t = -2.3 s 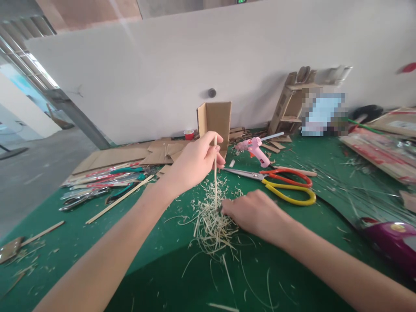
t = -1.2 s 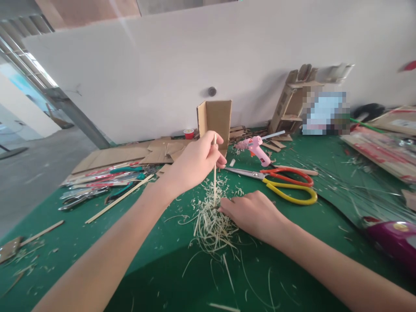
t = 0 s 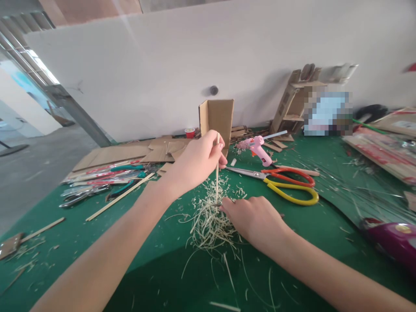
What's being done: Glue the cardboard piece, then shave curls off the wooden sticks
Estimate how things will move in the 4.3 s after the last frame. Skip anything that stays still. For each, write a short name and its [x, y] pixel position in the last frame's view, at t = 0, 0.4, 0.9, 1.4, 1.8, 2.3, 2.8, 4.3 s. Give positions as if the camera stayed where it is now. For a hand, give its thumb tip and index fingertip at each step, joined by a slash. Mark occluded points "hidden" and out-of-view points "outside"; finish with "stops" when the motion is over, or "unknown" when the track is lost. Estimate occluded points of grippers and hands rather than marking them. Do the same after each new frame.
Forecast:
right hand: [234, 209]/[232, 211] [226, 205]/[233, 209] [226, 206]/[234, 208] [225, 211]/[232, 213] [228, 205]/[236, 208] [223, 208]/[231, 210] stops

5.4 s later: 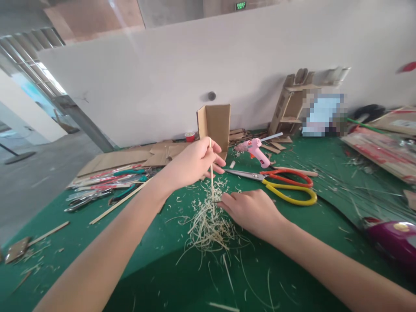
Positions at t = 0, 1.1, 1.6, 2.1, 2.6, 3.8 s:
thin wooden stick: [212, 174] [210, 177] [211, 178] [217, 172] [219, 169] [197, 167]
small craft knife: [220, 202] [218, 209] [218, 215] [231, 195] hidden [233, 194]
left hand: [219, 152]/[220, 155] [217, 155]/[218, 155] [219, 155]/[219, 157] [226, 169]/[227, 163] [236, 170]/[235, 174] [211, 145]/[208, 151]
right hand: [223, 202]/[232, 204] [220, 210]/[229, 212] [231, 219]/[231, 226] [233, 199]/[238, 203] unknown

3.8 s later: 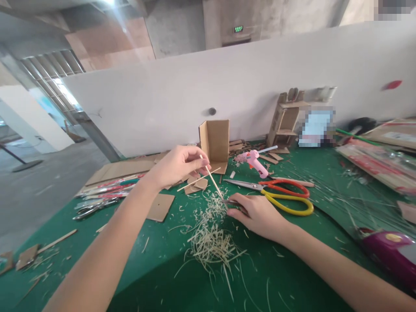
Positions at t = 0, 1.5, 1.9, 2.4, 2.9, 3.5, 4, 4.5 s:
thin wooden stick: [214, 182] [226, 184] [224, 183] [221, 181] [224, 183] [223, 182] [224, 186] [225, 189]
small craft knife: [232, 204] [232, 183] [230, 198] [230, 213] [231, 184] [230, 211] [229, 189] [230, 190]
left hand: [211, 161]/[209, 165] [228, 171]/[230, 172] [226, 170]/[228, 171] [223, 169]/[225, 170] [226, 170]/[230, 173] [224, 169]/[228, 171] [226, 172]/[231, 172] [227, 174]/[232, 174]
right hand: [231, 207]/[230, 204] [235, 188]/[242, 191] [233, 200]/[242, 204] [231, 213]/[240, 215] [235, 189]/[244, 193] [233, 210]/[241, 212] [232, 191]/[238, 193] [232, 193]/[238, 194]

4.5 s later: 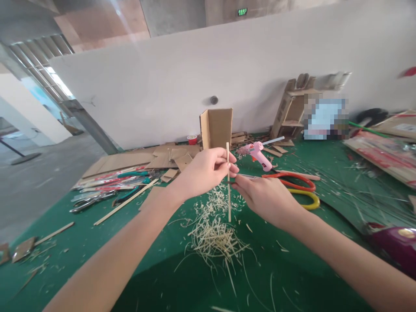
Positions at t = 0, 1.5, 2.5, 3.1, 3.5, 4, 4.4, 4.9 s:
thin wooden stick: [229, 181] [225, 180] [224, 177] stops
small craft knife: [233, 183] [232, 175] [230, 190] [230, 192] [229, 209] [229, 186] [230, 198] [231, 192]
left hand: [232, 166]/[237, 165] [229, 166]/[232, 165] [228, 165]/[230, 167] [227, 164]/[229, 166] stops
right hand: [236, 186]/[241, 187] [241, 182]/[246, 187] [235, 192]/[240, 195] [241, 194]/[241, 197] [242, 207]/[238, 209] [242, 189]/[242, 193] [246, 203]/[239, 204] [240, 193]/[243, 197]

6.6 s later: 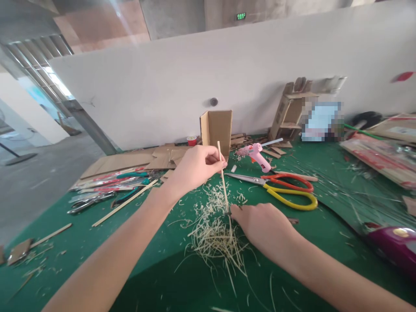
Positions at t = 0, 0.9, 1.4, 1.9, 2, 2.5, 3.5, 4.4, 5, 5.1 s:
small craft knife: [233, 211] [235, 212] [233, 205] [231, 187] [231, 185] [230, 204] [230, 187] [231, 186] [229, 199] [230, 197]
right hand: [256, 221]/[240, 218] [248, 211]/[245, 216] [238, 202]/[245, 207] [238, 188]/[244, 192] [237, 188]/[244, 193] [237, 204]/[241, 207] [236, 188]/[240, 191] [236, 187]/[242, 190] [235, 201]/[237, 203] [235, 196]/[238, 199]

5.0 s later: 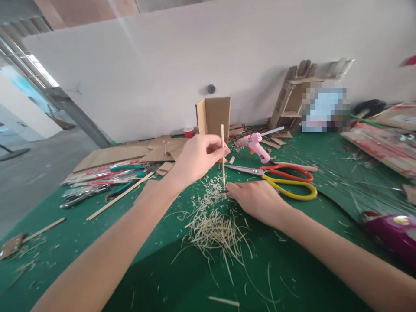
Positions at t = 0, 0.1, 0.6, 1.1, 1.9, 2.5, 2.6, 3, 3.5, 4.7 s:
small craft knife: [228, 192] [229, 189] [229, 187] [229, 195] [230, 184] [229, 193] [231, 181] [230, 193] [232, 190] [230, 198]
right hand: [234, 193]/[236, 195] [234, 188]/[237, 191] [243, 190]/[239, 192] [245, 193]/[241, 195] [248, 190]/[240, 191] [246, 193]/[240, 195] [246, 186]/[240, 188] [247, 193]/[241, 194] [243, 190]/[241, 191] [237, 195]/[239, 198]

